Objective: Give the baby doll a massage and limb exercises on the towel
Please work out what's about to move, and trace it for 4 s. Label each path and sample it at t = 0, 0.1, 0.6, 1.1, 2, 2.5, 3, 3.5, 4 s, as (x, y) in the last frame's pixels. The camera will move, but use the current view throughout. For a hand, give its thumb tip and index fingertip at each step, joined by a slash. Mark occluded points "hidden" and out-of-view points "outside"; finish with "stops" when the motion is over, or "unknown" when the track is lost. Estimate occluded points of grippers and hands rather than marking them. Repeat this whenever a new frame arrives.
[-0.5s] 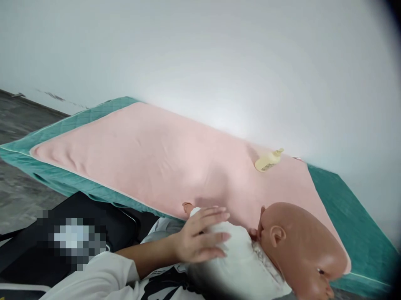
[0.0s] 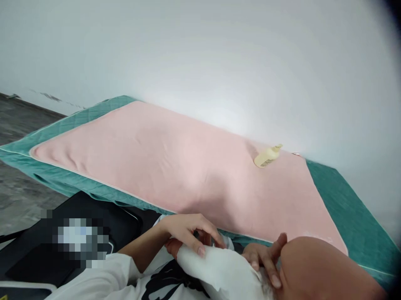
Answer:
baby doll in white clothes: (241, 277) (241, 278) (241, 286) (238, 279) stops
left hand: (204, 262)/(225, 251) (200, 267)/(226, 254) (200, 272)/(244, 265) (198, 277)/(243, 266) (195, 285)/(247, 268) (196, 283)/(247, 267) (198, 281)/(249, 268) (197, 280)/(247, 268) (198, 282)/(247, 271)

